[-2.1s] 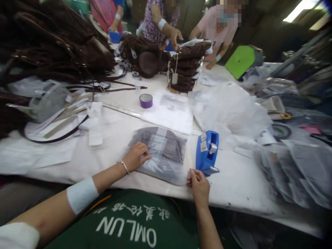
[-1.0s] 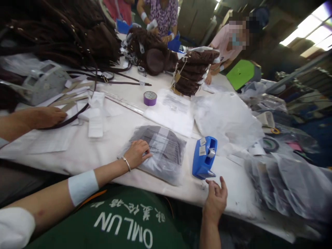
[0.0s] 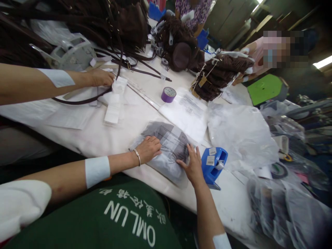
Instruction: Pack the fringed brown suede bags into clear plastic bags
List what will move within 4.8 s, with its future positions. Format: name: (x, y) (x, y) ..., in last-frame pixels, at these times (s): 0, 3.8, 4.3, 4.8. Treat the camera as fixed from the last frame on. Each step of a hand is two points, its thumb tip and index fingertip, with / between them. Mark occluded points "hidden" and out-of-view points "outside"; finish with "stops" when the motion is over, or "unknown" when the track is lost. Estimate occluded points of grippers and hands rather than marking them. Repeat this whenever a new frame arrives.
fringed brown suede bag with paper band: (233, 63) (233, 61) (238, 61) (243, 72)
right hand: (183, 158)/(191, 146) (233, 60)/(227, 64) (235, 60)/(237, 59) (248, 74)/(248, 72)

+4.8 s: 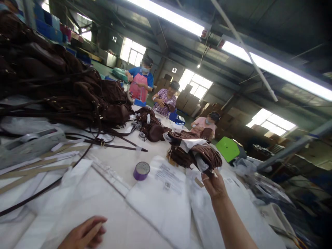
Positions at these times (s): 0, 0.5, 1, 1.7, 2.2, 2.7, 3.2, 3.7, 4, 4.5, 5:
fringed brown suede bag with paper band: (204, 156) outside outside outside outside outside outside outside outside outside outside
left hand: (110, 223)/(109, 223) outside outside outside outside outside outside outside/(95, 232) outside outside outside
right hand: (208, 162)/(207, 159) outside outside outside outside outside outside outside outside outside outside

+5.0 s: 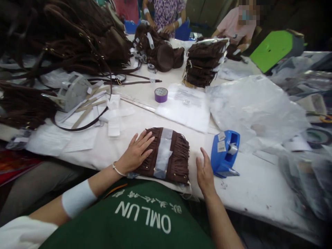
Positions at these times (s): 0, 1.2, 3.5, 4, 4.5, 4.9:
left hand: (151, 151)/(156, 139) (151, 164)/(154, 153) unknown
right hand: (196, 160)/(200, 150) (219, 193)/(221, 185) unknown

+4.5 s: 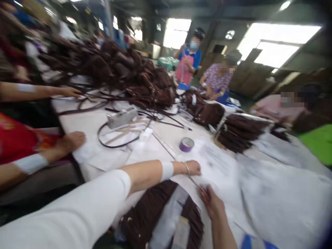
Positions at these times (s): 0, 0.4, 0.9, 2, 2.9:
clear plastic bag with barcode label: (215, 169) (216, 172) (214, 169) (217, 168) (205, 175)
left hand: (162, 158)/(163, 148) (196, 178)/(195, 179) (204, 177)/(203, 178) (224, 180)/(221, 175) unknown
right hand: (205, 179)/(202, 178) (213, 190)/(210, 192) (215, 184)/(210, 184) (225, 187)/(225, 181) (207, 211)/(202, 207)

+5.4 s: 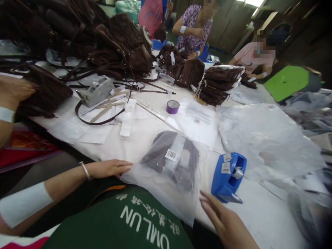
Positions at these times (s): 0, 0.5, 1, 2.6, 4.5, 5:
fringed brown suede bag with paper band: (171, 159) (170, 157) (176, 154) (183, 152) (179, 158) (177, 152)
clear plastic bag with barcode label: (169, 169) (166, 161) (174, 159) (178, 152) (177, 160) (174, 159)
left hand: (131, 172)/(133, 175) (143, 175)/(144, 180) (184, 191)/(184, 190) (165, 175)/(175, 180) (160, 173)/(172, 171) (142, 172)/(157, 174)
right hand: (200, 204)/(197, 191) (160, 183)/(167, 164) (144, 206)/(134, 194) (291, 184)/(284, 184) unknown

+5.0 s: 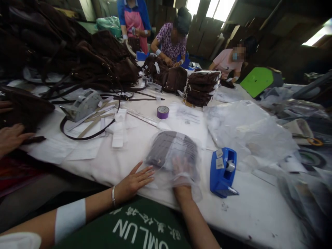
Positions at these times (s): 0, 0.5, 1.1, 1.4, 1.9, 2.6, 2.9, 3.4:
fringed brown suede bag with paper band: (173, 156) (172, 159) (172, 160) (167, 166) (169, 163) (170, 163) (170, 165) (167, 162)
clear plastic bag with barcode label: (171, 163) (170, 166) (171, 164) (166, 169) (169, 167) (170, 167) (171, 168) (168, 164)
strip of clear tape: hidden hidden hidden hidden hidden (238, 193) (234, 198) (172, 161)
right hand: (174, 175)/(172, 162) (181, 215)/(174, 204) (196, 197)/(192, 191) (191, 186)/(188, 189) (235, 197)/(228, 196) (247, 196)/(242, 191) (239, 199)/(251, 197) (181, 183)/(182, 164)

